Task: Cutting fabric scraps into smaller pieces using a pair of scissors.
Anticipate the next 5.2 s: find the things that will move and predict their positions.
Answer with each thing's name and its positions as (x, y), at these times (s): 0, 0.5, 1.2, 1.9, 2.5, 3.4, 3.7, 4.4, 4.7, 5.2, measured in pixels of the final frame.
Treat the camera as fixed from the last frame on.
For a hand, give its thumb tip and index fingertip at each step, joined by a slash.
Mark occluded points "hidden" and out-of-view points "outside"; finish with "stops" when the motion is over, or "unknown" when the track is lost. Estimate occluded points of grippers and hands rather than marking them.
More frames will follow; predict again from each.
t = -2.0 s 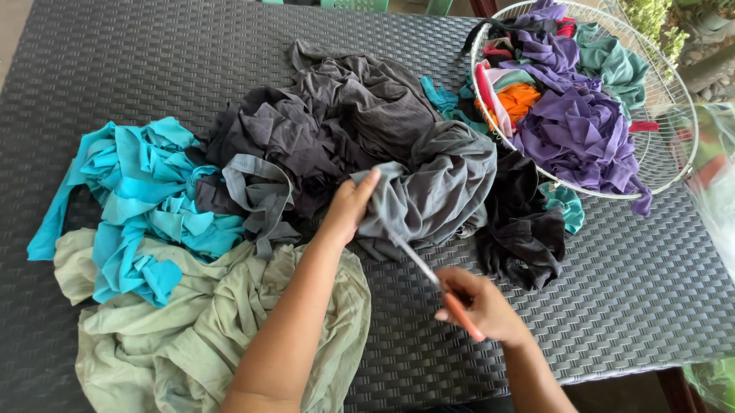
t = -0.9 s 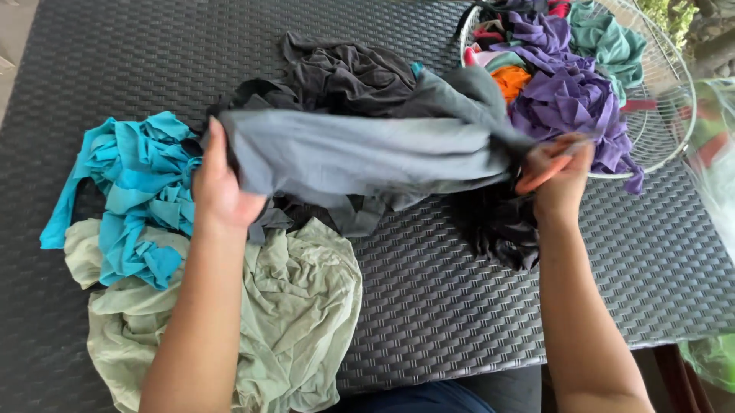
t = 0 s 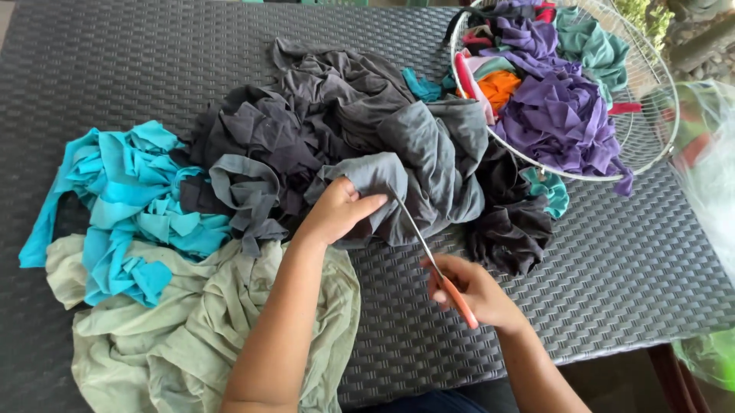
orange-handled scissors: (436, 268) (440, 270) (433, 285) (429, 280) (435, 281) (439, 284) (439, 281) (433, 280) stops
left hand: (382, 198)/(391, 176) (385, 201)/(392, 167) (387, 243)/(392, 192) (391, 249)/(391, 236) (400, 234)/(404, 217) (412, 255)/(417, 215) (410, 257)/(409, 222) (406, 235)/(409, 201) (397, 230)/(405, 197) (402, 254)/(406, 203)
right hand: (430, 296)/(421, 264) (444, 307)/(428, 277) (438, 324)/(420, 294) (440, 312)/(417, 288) (446, 314)/(421, 293) (451, 320)/(424, 295) (451, 318)/(425, 293) (442, 315)/(420, 290) (442, 314)/(417, 292) (444, 320)/(417, 291)

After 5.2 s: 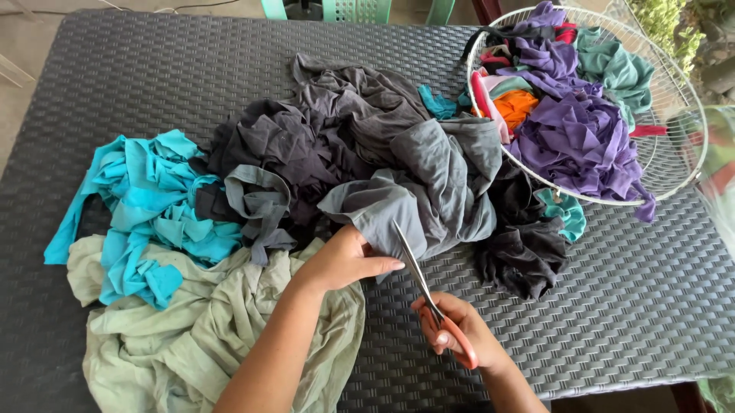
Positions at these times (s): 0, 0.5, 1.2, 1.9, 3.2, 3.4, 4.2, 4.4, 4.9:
orange-handled scissors: (427, 298) (429, 292) (427, 291) (424, 288) stops
left hand: (397, 268)/(403, 216) (394, 261)/(402, 215) (394, 249)/(400, 213) (394, 253)/(402, 204) (393, 262)/(398, 205) (393, 262)/(398, 207) (391, 252)/(397, 209) (391, 247)/(398, 210) (390, 253)/(398, 210)
right hand: (439, 338)/(413, 306) (439, 329)/(418, 304) (437, 327)/(412, 298) (432, 325)/(410, 296) (437, 322)/(404, 290) (434, 326)/(404, 291) stops

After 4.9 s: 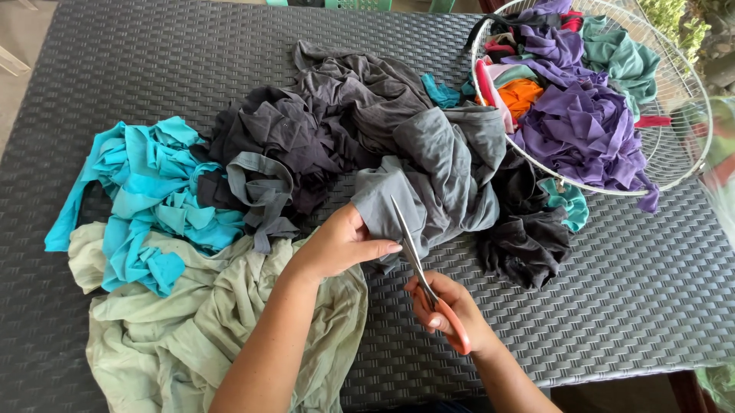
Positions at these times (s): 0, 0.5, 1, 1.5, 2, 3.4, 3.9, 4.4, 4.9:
orange-handled scissors: (423, 280) (423, 281) (422, 285) (423, 280) (422, 280) (428, 261) (426, 284) (425, 285) (426, 274)
left hand: (393, 249)/(401, 205) (394, 251)/(403, 206) (385, 231)/(393, 198) (399, 250)/(401, 186) (397, 252)/(396, 188) (416, 230)/(387, 165) (381, 222)/(394, 205) (384, 219)/(392, 194) (400, 226)/(401, 186)
right hand: (432, 322)/(408, 289) (432, 318)/(410, 294) (431, 322)/(411, 298) (437, 322)/(408, 291) (429, 319)/(410, 292) (439, 295)/(404, 267) (435, 326)/(415, 291) (440, 324)/(411, 299) (430, 311)/(410, 282)

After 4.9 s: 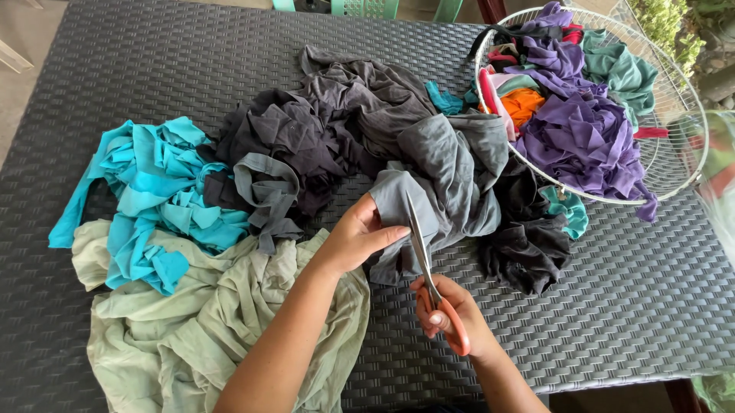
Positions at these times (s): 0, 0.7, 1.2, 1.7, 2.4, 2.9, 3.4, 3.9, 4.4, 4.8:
orange-handled scissors: (428, 280) (428, 275) (430, 275) (428, 279) (429, 273) (429, 272) (420, 296) (457, 255) (483, 137) (495, 151)
blue-grey fabric piece: (439, 187) (438, 187) (440, 188) (440, 188) (441, 187) (440, 188) (439, 190) (430, 191) (402, 188) (422, 184)
left hand: (404, 232)/(406, 192) (405, 234)/(403, 184) (405, 230)/(407, 192) (399, 219)/(401, 187) (408, 241)/(404, 182) (406, 237)/(402, 180) (381, 202)/(389, 217) (363, 189)/(377, 200) (307, 135)/(328, 153) (354, 183)/(361, 192)
right hand: (433, 317)/(412, 287) (433, 312)/(414, 286) (431, 312)/(417, 289) (435, 314)/(415, 294) (434, 310)/(414, 286) (432, 307)/(416, 285) (418, 331)/(413, 308) (439, 284)/(446, 247) (446, 164)/(463, 145) (470, 178)/(487, 158)

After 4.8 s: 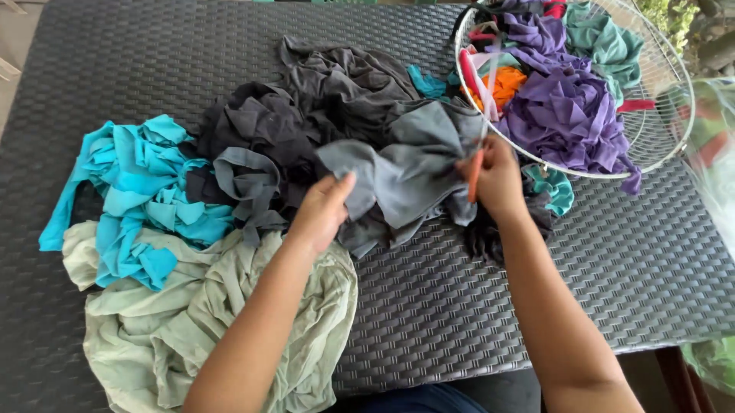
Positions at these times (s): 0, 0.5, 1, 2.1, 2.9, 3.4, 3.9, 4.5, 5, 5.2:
orange-handled scissors: (482, 135) (432, 260) (424, 260) (429, 265) (430, 275) (429, 272) (427, 272) (425, 272) stops
left hand: (341, 175)/(350, 184) (350, 173)/(365, 164) (384, 210)/(386, 177) (393, 232)/(396, 176) (391, 208)/(396, 183) (397, 226)/(398, 185) (398, 238)/(397, 183) (391, 220)/(393, 185) (391, 218)/(393, 182) (392, 225)/(393, 180)
right hand: (458, 164)/(475, 142) (437, 296)/(421, 264) (434, 293)/(411, 268) (442, 298)/(416, 275) (438, 308)/(418, 285) (439, 304)/(415, 280) (437, 305)/(412, 278) (433, 304)/(413, 281) stops

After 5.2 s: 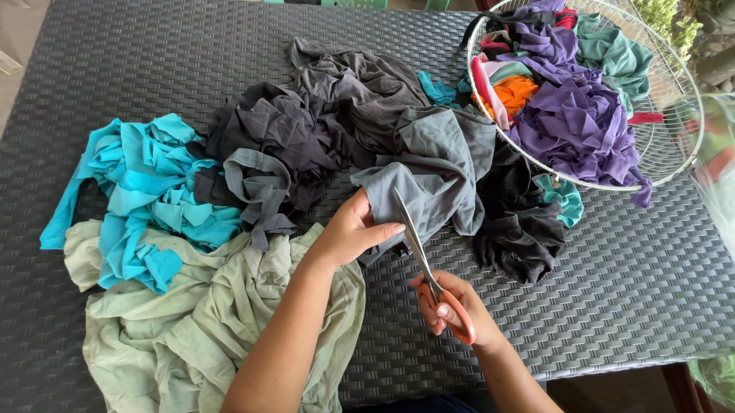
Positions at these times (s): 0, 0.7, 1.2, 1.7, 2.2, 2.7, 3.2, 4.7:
left hand: (398, 227)/(399, 182) (398, 235)/(397, 180) (400, 233)/(395, 176) (389, 214)/(392, 185) (397, 234)/(395, 176) (400, 243)/(399, 179) (400, 239)/(394, 174) (401, 233)/(399, 180)

